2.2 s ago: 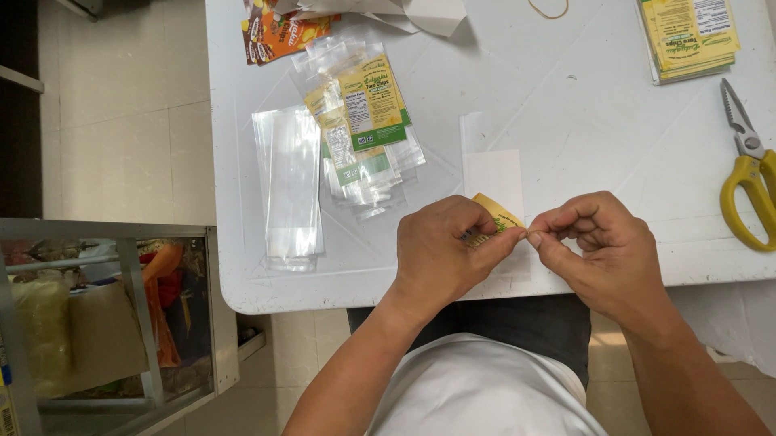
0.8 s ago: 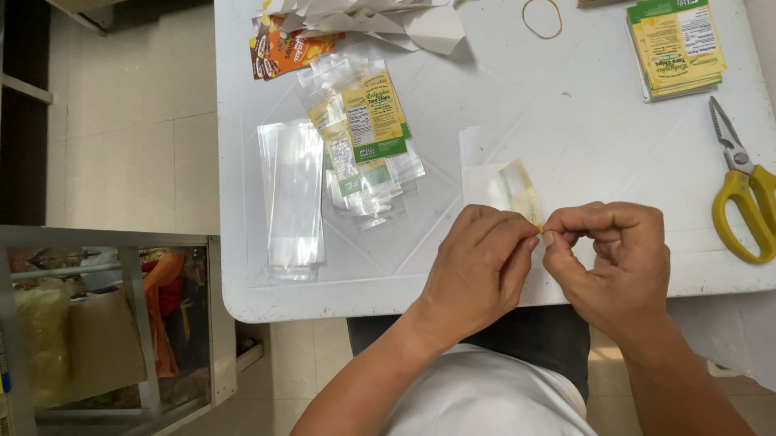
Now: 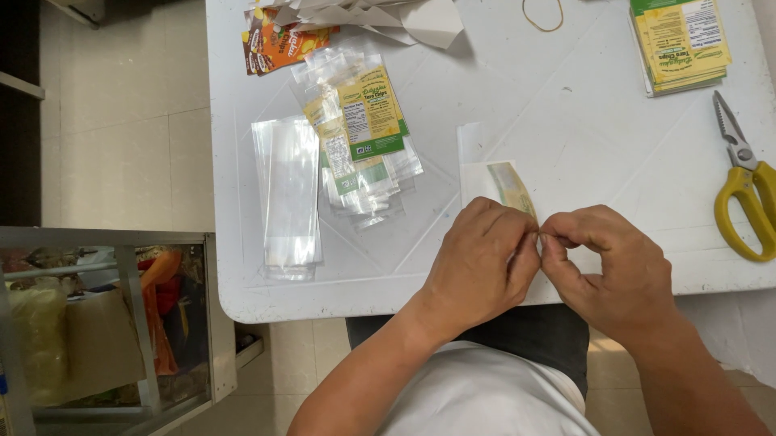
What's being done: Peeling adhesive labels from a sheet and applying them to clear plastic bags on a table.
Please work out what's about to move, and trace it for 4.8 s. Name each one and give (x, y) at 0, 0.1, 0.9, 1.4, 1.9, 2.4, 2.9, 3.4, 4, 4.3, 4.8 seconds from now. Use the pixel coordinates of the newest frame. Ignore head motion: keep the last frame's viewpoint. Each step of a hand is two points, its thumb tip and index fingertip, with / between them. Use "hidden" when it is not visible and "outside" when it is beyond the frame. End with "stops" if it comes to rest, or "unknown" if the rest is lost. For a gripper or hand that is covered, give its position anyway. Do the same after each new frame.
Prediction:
yellow and green taro chips label: (513, 197) (517, 197) (520, 208) (497, 248) (498, 254) (489, 217) (492, 242) (492, 209) (493, 199) stops
left hand: (530, 235)/(526, 243) (529, 239)/(526, 244) (532, 261)/(530, 261) (533, 284)/(505, 240) (498, 255)/(486, 260) (507, 245)/(496, 240) (505, 238)/(491, 220) (489, 203)/(477, 155) (491, 213)/(481, 196) (492, 213)/(483, 187) (492, 213)/(484, 184)
right hand: (550, 244)/(545, 241) (551, 246)/(548, 244) (555, 261)/(608, 243) (549, 250)/(556, 228) (550, 247)/(531, 238) (506, 265)/(495, 244) (507, 256)/(505, 252) (508, 209)/(515, 214) (513, 207)/(528, 211) (513, 211)/(528, 217) (513, 212)/(527, 218)

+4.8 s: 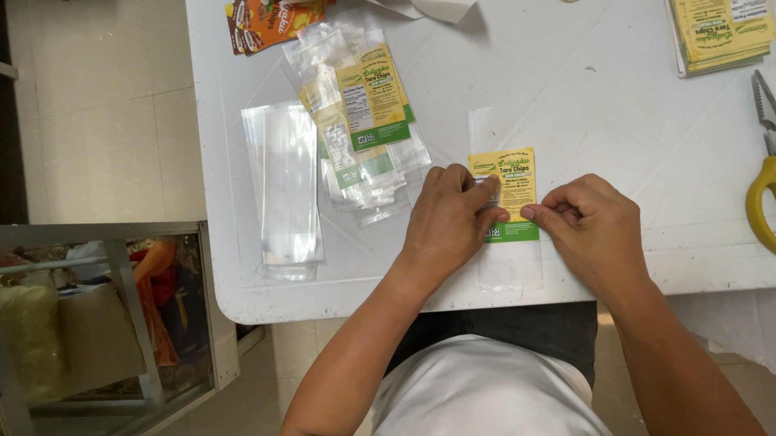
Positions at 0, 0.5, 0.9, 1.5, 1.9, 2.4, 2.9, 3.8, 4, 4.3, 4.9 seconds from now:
yellow and green taro chips label: (503, 195) (504, 197) (503, 196) (504, 197) (506, 196) (521, 190) (503, 193) (366, 117) (360, 131) (361, 133) (367, 135)
clear plastic bag with white insert: (506, 219) (505, 219) (505, 219) (507, 222) (509, 223) (518, 221) (504, 219) (369, 144) (361, 155) (365, 156) (373, 153)
white label backing paper: hidden hidden hidden hidden hidden hidden (387, 334) (260, 254) (223, 94) outside hidden
left hand: (504, 209)/(496, 178) (503, 211)/(496, 182) (502, 209)/(496, 180) (501, 211)/(495, 182) (500, 209)/(497, 181) (491, 185)/(464, 120) (362, 336)/(337, 326) (234, 283)/(238, 256) (203, 151)/(197, 113) outside (266, 218)/(214, 188)
right hand: (526, 208)/(542, 215) (527, 210)/(542, 216) (526, 209)/(543, 215) (523, 147)/(555, 139) (538, 141)/(529, 141) (526, 159)/(519, 148) (485, 225)/(508, 178) (415, 204)/(374, 178) (376, 235)/(366, 183) (380, 224)/(374, 180) (388, 215)/(379, 180)

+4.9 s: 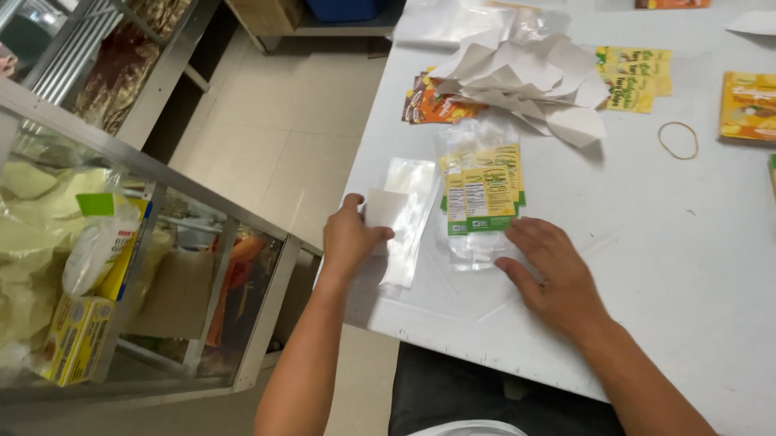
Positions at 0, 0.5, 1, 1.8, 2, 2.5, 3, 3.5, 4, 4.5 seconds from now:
clear plastic bag with white insert: (383, 226) (551, 282) (591, 296) (610, 293) stops
yellow and green taro chips label: outside outside outside (587, 333) (581, 331) (585, 330) (586, 333) (588, 326) (594, 323) (598, 321)
left hand: (392, 236)/(361, 201) (555, 274)/(547, 254) (593, 307)/(585, 281) (592, 331)/(590, 331) (615, 330)/(587, 331) (625, 337)/(591, 331) (628, 340)/(592, 334) (623, 338)/(589, 332) (625, 336)/(592, 332) (631, 333)/(595, 333)
right hand: (501, 261)/(506, 231) outside outside (624, 340)/(623, 325) (625, 350)/(629, 331) (634, 350)/(666, 338) (635, 354)/(670, 343) (635, 350)/(660, 340) (639, 352)/(665, 341) (642, 352)/(688, 347)

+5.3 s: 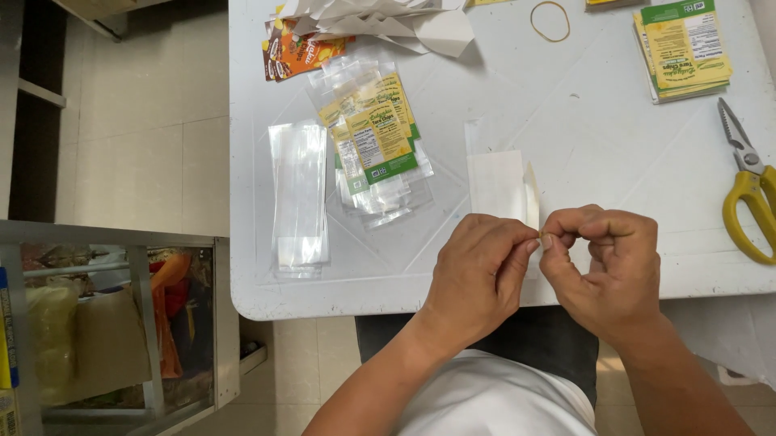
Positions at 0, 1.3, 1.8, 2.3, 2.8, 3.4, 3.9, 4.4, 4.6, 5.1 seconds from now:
yellow and green taro chips label: (530, 206) (519, 239) (502, 208) (499, 198) (497, 195) stops
left hand: (529, 243)/(532, 244) (514, 227)/(493, 199) (487, 206)/(471, 156) (488, 204)/(483, 183) (489, 203)/(485, 174) (487, 198)/(484, 169) (484, 195)/(485, 173) (494, 213)/(485, 174) stops
right hand: (550, 243)/(593, 235) (521, 245)/(513, 242) (509, 211)/(529, 206) (521, 210)/(538, 205) (520, 205)/(537, 205) stops

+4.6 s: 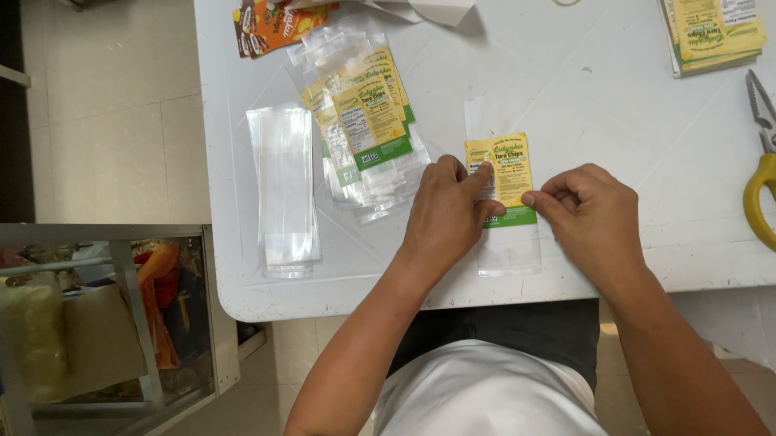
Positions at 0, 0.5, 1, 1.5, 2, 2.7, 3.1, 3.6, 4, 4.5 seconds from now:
clear plastic bag with white insert: (504, 203) (503, 204) (502, 204) (504, 204) (504, 209) (518, 202) (497, 206) (504, 261) (466, 95) (357, 152)
yellow and green taro chips label: (501, 180) (501, 181) (500, 182) (501, 180) (501, 182) (516, 174) (494, 178) (500, 240) (474, 52) (354, 136)
white label backing paper: hidden hidden hidden hidden hidden hidden (422, 321) (400, 293) (302, 244) outside
left hand: (497, 205)/(487, 162) (496, 204)/(488, 162) (495, 203)/(487, 161) (496, 203)/(487, 161) (499, 204)/(486, 166) (487, 174)/(452, 107) (397, 326)/(374, 272) (369, 286)/(379, 276) (269, 283)/(273, 257) (239, 7)/outside
right hand: (528, 194)/(541, 200) (527, 196)/(540, 201) (526, 196)/(539, 198) (526, 174)/(540, 170) (529, 115)/(544, 122) (517, 152)/(512, 143) (467, 223)/(516, 150) (531, 315)/(495, 282) (493, 183)/(479, 143) (378, 216)/(386, 164)

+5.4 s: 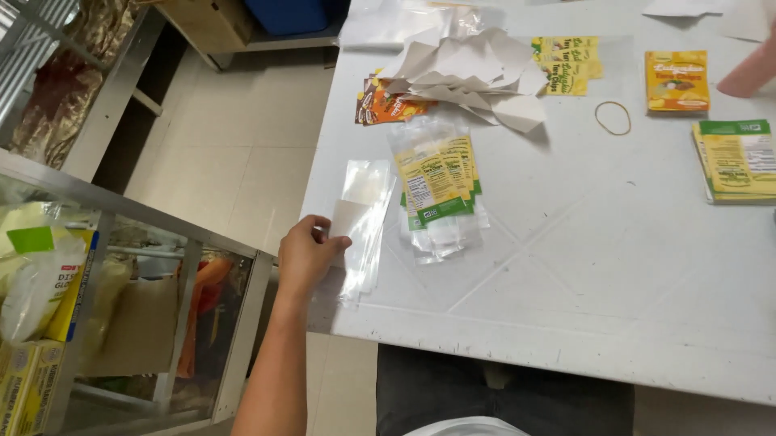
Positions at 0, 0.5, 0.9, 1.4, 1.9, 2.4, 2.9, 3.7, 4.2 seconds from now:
clear plastic bag with white insert: (344, 240) (509, 260) (562, 281) (564, 283) stops
yellow and green taro chips label: (742, 159) (757, 172) (760, 169) (672, 276) (549, 318) (539, 326) (540, 325) (546, 317) (550, 311)
left hand: (346, 240)/(332, 229) (498, 247)/(499, 248) (555, 296)/(553, 278) (563, 293)/(552, 268) (541, 309)/(537, 296) (573, 318)/(541, 318) (580, 328)/(538, 322) (582, 327)/(541, 321) (582, 320)/(544, 314)

